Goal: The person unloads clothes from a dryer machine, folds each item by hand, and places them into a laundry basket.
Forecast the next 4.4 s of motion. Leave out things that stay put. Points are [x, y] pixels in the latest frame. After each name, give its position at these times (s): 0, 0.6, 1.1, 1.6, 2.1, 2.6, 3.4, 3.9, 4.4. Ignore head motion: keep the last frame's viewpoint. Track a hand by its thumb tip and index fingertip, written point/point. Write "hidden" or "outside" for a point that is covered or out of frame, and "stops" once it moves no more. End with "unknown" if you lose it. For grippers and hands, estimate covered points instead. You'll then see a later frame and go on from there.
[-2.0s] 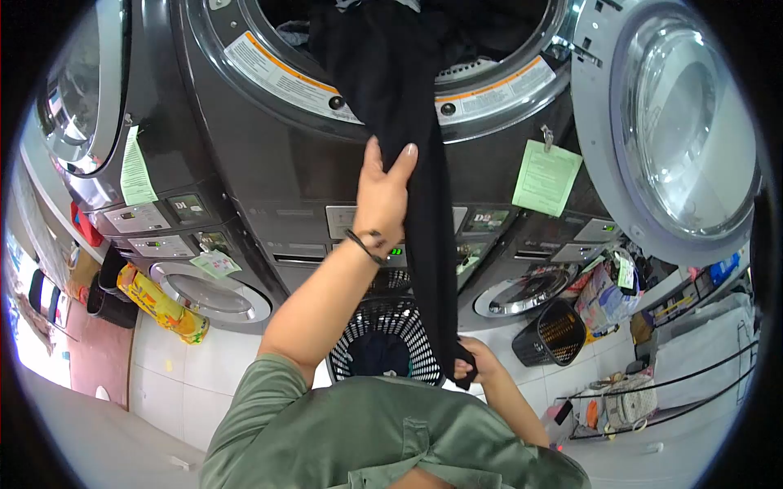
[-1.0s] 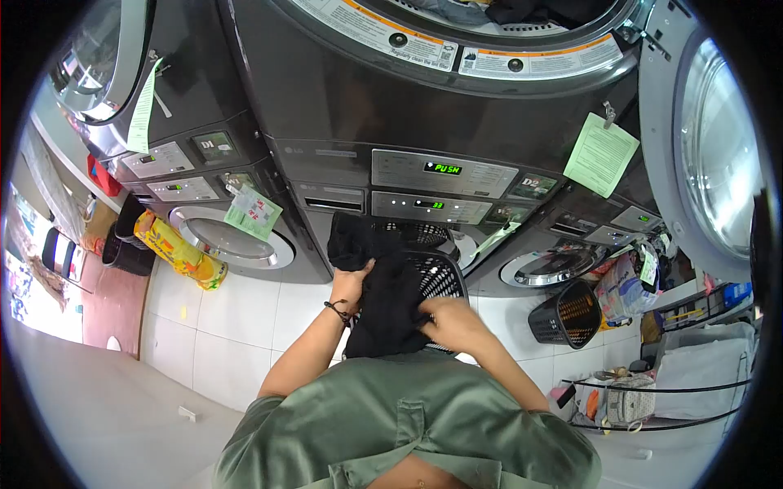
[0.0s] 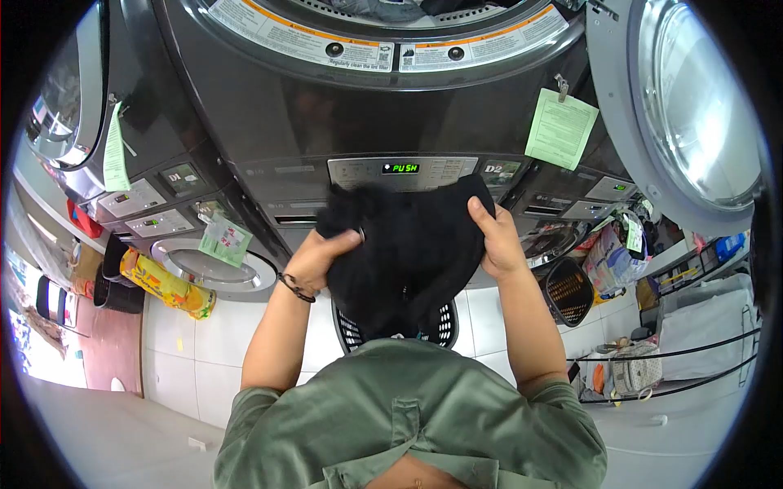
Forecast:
black trousers: [404, 251] [397, 210] [388, 280] [401, 297] [393, 296] [385, 312] stops
black shirt with grey stripes: hidden hidden outside outside outside outside [458, 111] [355, 293] [401, 359]
grey garment: hidden hidden outside outside outside outside [322, 21] [347, 166] [337, 287]
yellow garment: hidden hidden outside outside outside outside [380, 44] [456, 189] [434, 278]
left hand: [355, 233]/[358, 212] [378, 221]/[381, 202] [346, 276]/[380, 278] [390, 304]/[383, 301] [363, 284]/[343, 275] [316, 305]/[311, 296] [457, 88]/[426, 68] [397, 161]/[397, 134] [365, 297]/[377, 277]
right hand: [472, 200]/[459, 196] [432, 248]/[451, 209] [425, 284]/[410, 285] [423, 300]/[438, 286] [392, 226]/[384, 196] outside [457, 307]/[448, 304] [460, 162]/[433, 142] [405, 277]/[417, 245]

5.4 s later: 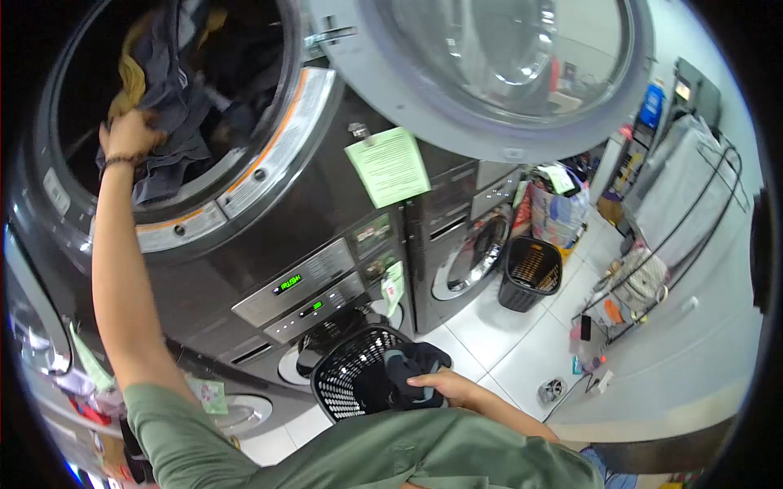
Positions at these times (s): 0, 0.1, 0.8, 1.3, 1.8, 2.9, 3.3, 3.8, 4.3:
black shirt with grey stripes: [416, 373] [416, 362] [360, 402] [300, 446] [442, 428] [470, 469] [437, 451] [413, 402] [427, 399]
grey garment: [169, 116] [194, 99] [182, 129] stops
yellow garment: [130, 73] [160, 81] [152, 97] stops
left hand: [154, 124]/[145, 99] [184, 124]/[175, 96] [271, 437]/[267, 411] [257, 464]/[248, 441] [431, 452]/[428, 438] [459, 481]/[479, 469] outside [258, 472]/[256, 456] [217, 455]/[224, 423]
right hand: [410, 380]/[400, 377] [413, 367]/[403, 362] [460, 401]/[457, 391] [508, 446]/[501, 452] [474, 428]/[457, 426] [476, 481]/[453, 453] [514, 399]/[510, 405] [546, 317]/[542, 300] [620, 284]/[586, 260]

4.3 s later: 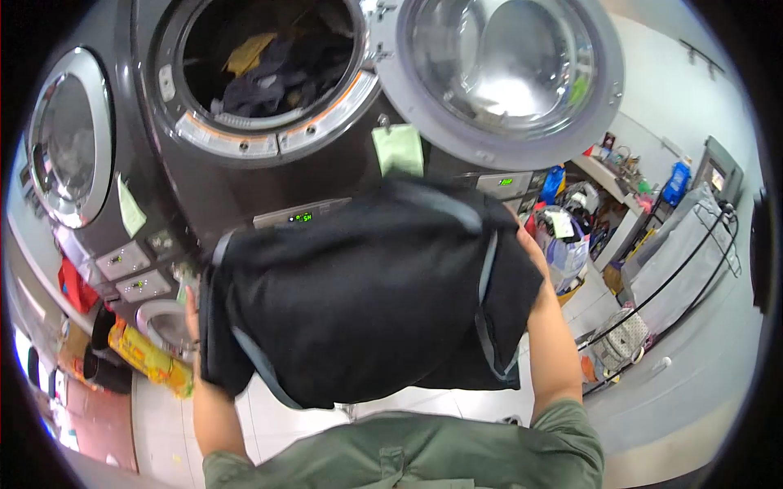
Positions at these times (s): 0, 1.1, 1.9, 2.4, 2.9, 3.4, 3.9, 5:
black shirt with grey stripes: [367, 300] [369, 348] [376, 364] [331, 346] [326, 343] [326, 343] hidden hidden
olive-brown trousers: hidden hidden hidden hidden [282, 96] [257, 73] [294, 240] [301, 331]
left hand: [195, 286]/[215, 267] [203, 355]/[207, 347] [341, 342]/[336, 330] [325, 385]/[318, 369] [292, 383]/[287, 378] [256, 286]/[260, 281] [275, 228]/[283, 216] [282, 335]/[287, 330]
right hand: [526, 229]/[503, 211] [544, 254]/[542, 244] [385, 340]/[376, 329] [346, 329]/[334, 321] [287, 97]/[287, 88] [278, 16]/[270, 16] [316, 241]/[340, 199] [319, 345]/[310, 340]

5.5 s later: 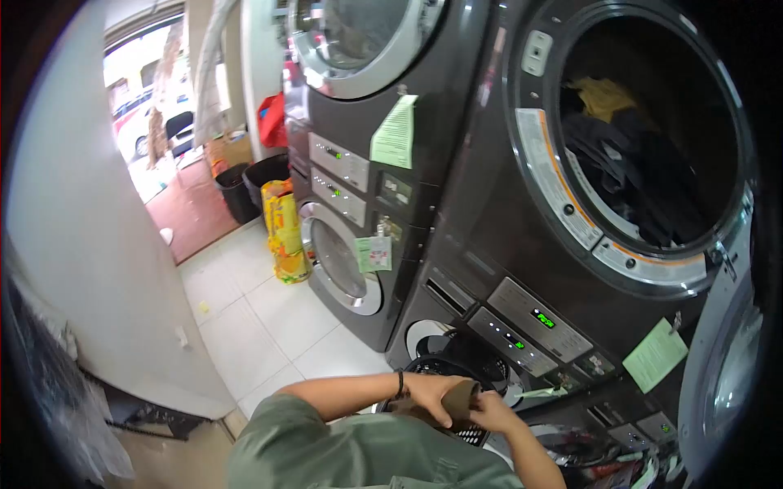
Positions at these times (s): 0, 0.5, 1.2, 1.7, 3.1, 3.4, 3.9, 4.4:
olive-brown trousers: [450, 401] [486, 392] [506, 352] [541, 344] [434, 424] [472, 383] [433, 413] [433, 413]
black T-shirt with blue print: hidden hidden hidden hidden hidden hidden [676, 185] [655, 155]
left hand: [450, 420]/[478, 397] [475, 352]/[474, 333] [487, 285]/[492, 285] [546, 344]/[561, 328] [420, 379]/[422, 397] [460, 378]/[462, 355] [414, 393]/[411, 387] [400, 374]/[399, 368]
right hand: [460, 418]/[463, 406] [563, 417]/[578, 405] [583, 348]/[578, 338] [557, 353]/[581, 327] [463, 410]/[449, 406] [494, 401]/[488, 387] [605, 278]/[604, 266] [631, 133]/[625, 132]

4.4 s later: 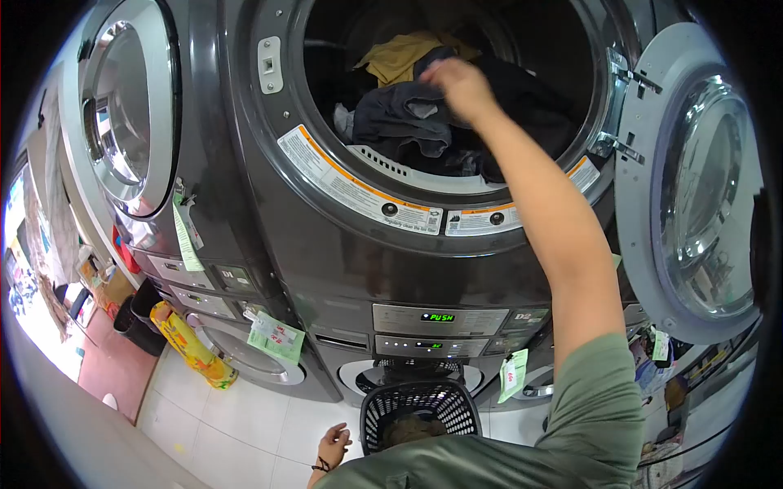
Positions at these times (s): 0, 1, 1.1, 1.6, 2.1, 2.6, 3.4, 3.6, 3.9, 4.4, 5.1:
black T-shirt with blue print: [471, 83] [499, 197] [466, 293] [462, 413] [450, 403] [441, 397] [403, 409] [413, 427] [422, 414] [427, 433] [404, 434]
left hand: [347, 432]/[344, 426] [366, 376]/[387, 365] [381, 359]/[412, 342] [458, 367]/[466, 353] [291, 390]/[327, 377] [371, 384]/[345, 359] [330, 420]/[326, 395] [306, 451]/[306, 437] [333, 418]/[368, 418] [344, 444]/[345, 442] [420, 462]/[408, 446]
right hand: [428, 77]/[421, 81] [588, 207]/[540, 212] [546, 319]/[509, 338] [527, 412]/[525, 378] [566, 348]/[550, 336] [500, 357]/[498, 345] [519, 385]/[515, 373] [552, 395]/[549, 379] [512, 370]/[493, 373] [504, 408]/[501, 398] [424, 482]/[419, 444]

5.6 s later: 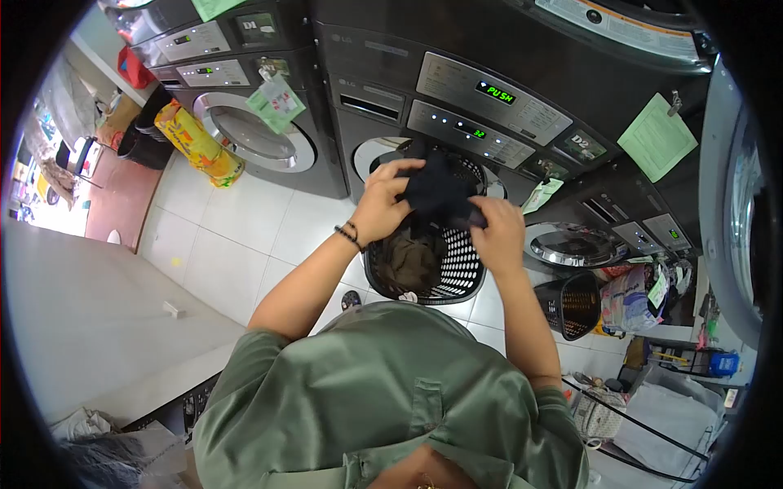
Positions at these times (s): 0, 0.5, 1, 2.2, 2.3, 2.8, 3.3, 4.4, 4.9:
black T-shirt with blue print: [438, 196] [300, 259] [300, 259] [300, 259] [300, 259] hidden hidden hidden hidden
black laundry basket: [426, 251] [424, 236] [329, 230] [292, 245] [292, 245] [292, 245] [292, 245] hidden hidden
left hand: [412, 201]/[421, 190] [377, 281]/[354, 254] [284, 292]/[287, 282] [295, 280]/[296, 274] [301, 260]/[303, 253] outside outside outside outside
right hand: [478, 222]/[475, 202] [466, 274]/[491, 261] [383, 243]/[392, 228] [408, 222]/[410, 212] [403, 191]/[406, 177] unknown

